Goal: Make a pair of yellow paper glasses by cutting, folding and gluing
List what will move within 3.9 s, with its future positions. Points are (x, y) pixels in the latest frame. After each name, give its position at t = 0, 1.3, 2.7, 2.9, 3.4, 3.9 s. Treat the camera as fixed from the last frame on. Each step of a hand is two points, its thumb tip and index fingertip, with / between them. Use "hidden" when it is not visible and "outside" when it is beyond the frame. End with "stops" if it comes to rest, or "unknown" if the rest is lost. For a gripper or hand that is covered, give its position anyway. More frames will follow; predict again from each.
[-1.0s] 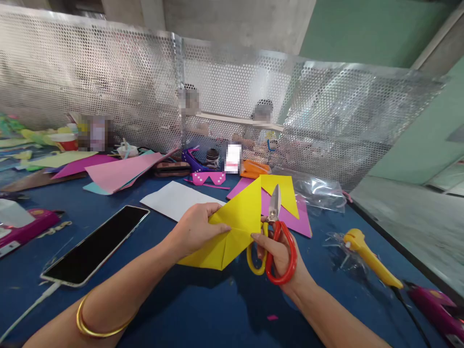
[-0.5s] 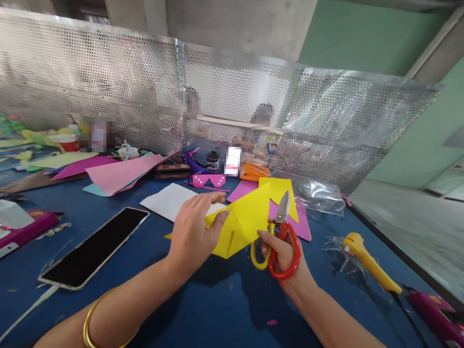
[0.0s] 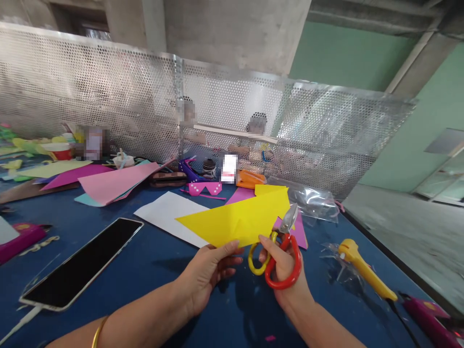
long pointed folded yellow paper: (233, 219) (208, 194) (216, 205) stops
scissors with red and yellow handles: (280, 244) (261, 250) (246, 267) stops
left hand: (239, 240)/(238, 241) (217, 214)/(216, 210) (227, 225)/(223, 217) stops
right hand: (262, 234)/(267, 231) (257, 244)/(248, 240) (233, 281)/(236, 274) (235, 280)/(233, 266) (235, 279)/(234, 267) (235, 275)/(235, 266)

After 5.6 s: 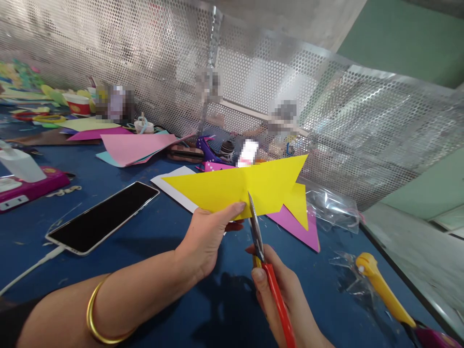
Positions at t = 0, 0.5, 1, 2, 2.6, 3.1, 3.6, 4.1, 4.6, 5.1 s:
long pointed folded yellow paper: (242, 189) (268, 178) (250, 206) (247, 205) (242, 215) (238, 214) (238, 215) stops
scissors with red and yellow handles: (265, 263) (296, 245) (306, 270) (298, 270) (299, 275) stops
left hand: (249, 202)/(242, 193) (256, 198)/(257, 250) (254, 215)/(247, 210) (256, 221)/(249, 216) (254, 225)/(249, 223) (253, 226)/(247, 222) (252, 225)/(248, 223) (252, 228)/(246, 225) stops
right hand: (250, 262)/(244, 259) (281, 244)/(273, 236) (296, 283)/(292, 278) (280, 283)/(278, 252) (291, 295)/(275, 276) (291, 292)/(268, 261) (288, 292)/(268, 263) (296, 307)/(269, 265) (286, 298)/(269, 269) (291, 305)/(270, 269)

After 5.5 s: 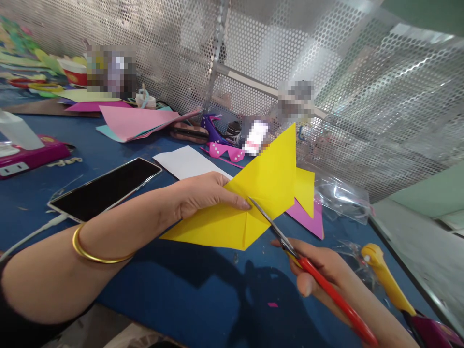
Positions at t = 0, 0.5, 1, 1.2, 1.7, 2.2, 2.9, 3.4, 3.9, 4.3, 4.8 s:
right hand: (296, 283)/(270, 252) (321, 305)/(283, 269) (292, 284)/(269, 248) (289, 280)/(268, 247) unknown

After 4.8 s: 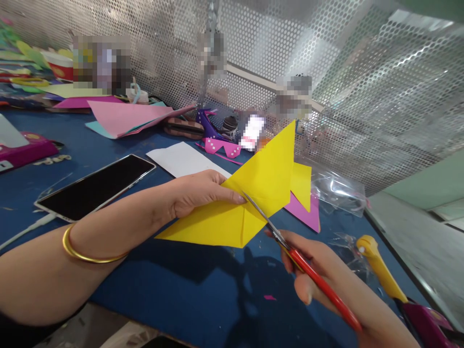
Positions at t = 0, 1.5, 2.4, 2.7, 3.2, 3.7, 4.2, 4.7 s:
long pointed folded yellow paper: (240, 194) (286, 182) (264, 187) (272, 186) (269, 181) (265, 190) (240, 259) (240, 262)
scissors with red and yellow handles: (291, 252) (308, 225) stops
left hand: (253, 202)/(248, 202) (233, 147)/(206, 127) (269, 211)/(258, 206) (263, 191)/(256, 200) (268, 207)/(255, 207) (274, 241)/(263, 248) (240, 297)/(243, 287) (229, 309)/(241, 285)
right hand: (295, 288)/(269, 249) (309, 194)/(298, 196) (289, 207)/(280, 208) (290, 207)/(284, 205) (328, 201)/(293, 195) (288, 209)/(283, 201) (261, 273)/(261, 243) (265, 298)/(255, 283)

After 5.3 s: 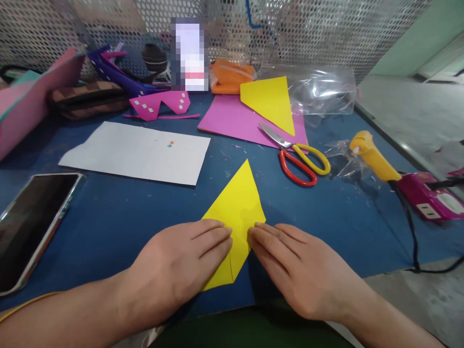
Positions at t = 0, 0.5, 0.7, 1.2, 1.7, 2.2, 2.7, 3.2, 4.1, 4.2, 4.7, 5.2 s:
long pointed folded yellow paper: (229, 232) (230, 233) (230, 232) (225, 243) (224, 240) (223, 242) (222, 242) (222, 243) (224, 243) stops
left hand: (212, 251)/(234, 243) (217, 250)/(238, 245) (220, 252)/(234, 244) (233, 225)/(235, 233) (232, 224)/(236, 231) (225, 225)/(233, 230) (230, 224)/(234, 231) (229, 221)/(231, 232) (237, 220)/(232, 232) (238, 220)/(230, 231) (240, 219)/(230, 227) (240, 219)/(230, 226)
right hand: (266, 261)/(248, 245) (261, 251)/(247, 238) (257, 246)/(247, 235) (258, 233)/(252, 238) (251, 232)/(245, 236) (240, 229)/(237, 232) (243, 224)/(243, 235) (247, 229)/(244, 234) (251, 223)/(255, 235) (251, 223)/(254, 235) (272, 237)/(270, 243) (260, 228)/(258, 232)

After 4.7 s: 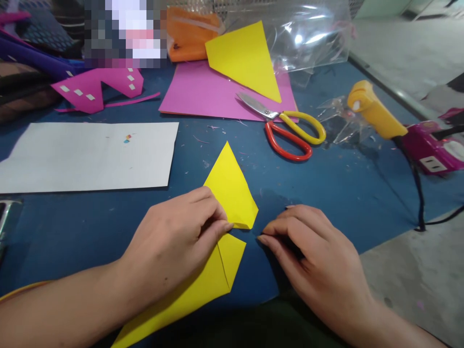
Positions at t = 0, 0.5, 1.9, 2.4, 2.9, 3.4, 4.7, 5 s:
left hand: (228, 218)/(218, 228) (227, 217)/(218, 227) (225, 218)/(217, 229) (227, 221)/(217, 229) (238, 220)/(217, 227) (238, 219)/(217, 227) (235, 222)/(219, 229) (230, 217)/(218, 227)
right hand: (266, 231)/(265, 238) (251, 225)/(250, 228) (244, 219)/(254, 230) (246, 217)/(257, 231) (250, 214)/(257, 229) (263, 225)/(268, 233) (250, 215)/(252, 226) (249, 216)/(254, 228)

